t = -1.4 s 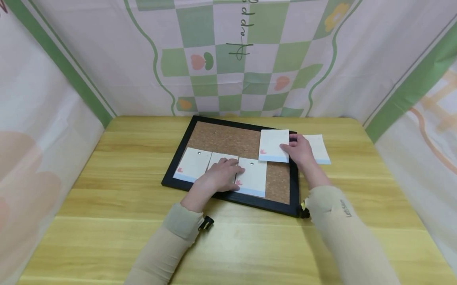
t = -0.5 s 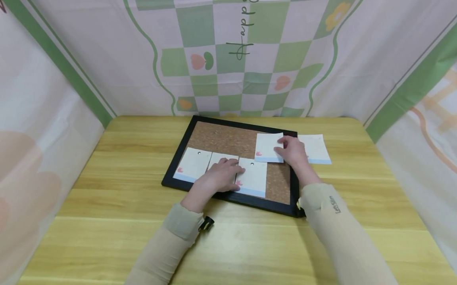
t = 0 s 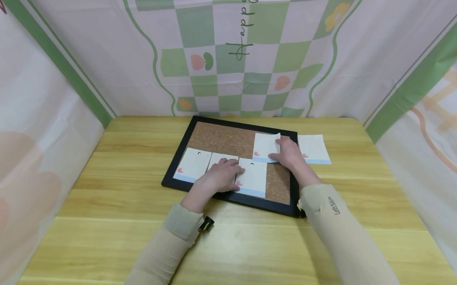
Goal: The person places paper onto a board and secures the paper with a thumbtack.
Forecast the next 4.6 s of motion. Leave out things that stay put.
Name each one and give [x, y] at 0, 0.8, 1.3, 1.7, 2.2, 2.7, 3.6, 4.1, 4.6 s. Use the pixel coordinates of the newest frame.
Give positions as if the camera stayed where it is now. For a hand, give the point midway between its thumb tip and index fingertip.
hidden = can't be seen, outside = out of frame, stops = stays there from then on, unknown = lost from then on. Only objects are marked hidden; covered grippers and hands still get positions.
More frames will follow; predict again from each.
right hand: [283, 146] [280, 147] [280, 151] [280, 150] [282, 152] [281, 151] [285, 148] [303, 153] [321, 173]

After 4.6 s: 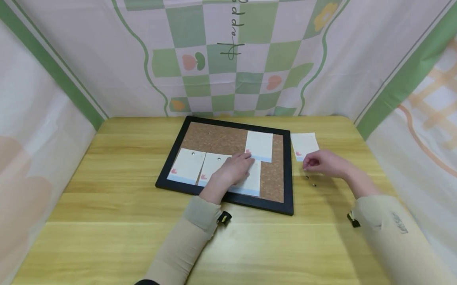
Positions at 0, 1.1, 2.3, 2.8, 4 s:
small metal thumbtack: [314, 185] [314, 184] [314, 177] [313, 172] [313, 164]
right hand: [314, 170] [323, 185] [323, 177] [323, 174] [323, 165]

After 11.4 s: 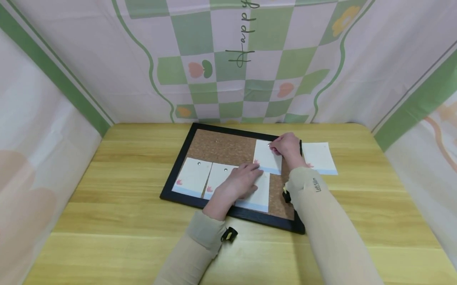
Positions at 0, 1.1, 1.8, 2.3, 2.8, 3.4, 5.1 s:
white note paper with pink heart and blue stripe: [319, 158] [319, 158] [319, 158] [319, 158] [319, 159] [318, 159] [316, 140]
right hand: [280, 146] [289, 143] [304, 148] [336, 149] [334, 157] [333, 157] [333, 137]

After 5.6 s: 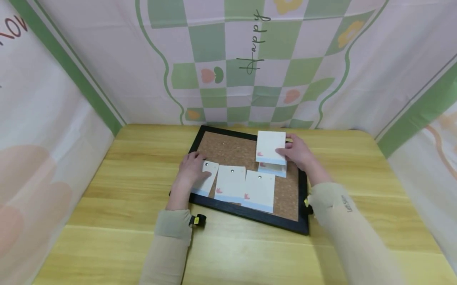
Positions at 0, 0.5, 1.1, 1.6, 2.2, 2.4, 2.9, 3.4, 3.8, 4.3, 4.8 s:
white note paper with pink heart and blue stripe: [271, 147] [252, 149] [248, 150] [246, 150] stops
right hand: [289, 142] [272, 142] [266, 146] [262, 147] [259, 151] [258, 153] stops

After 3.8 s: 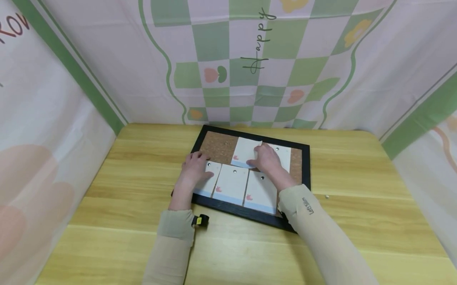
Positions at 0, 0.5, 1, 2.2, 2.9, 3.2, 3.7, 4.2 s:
right hand: [261, 157] [261, 156] [262, 157] [268, 159] [300, 156] [315, 165] [334, 187] [336, 196]

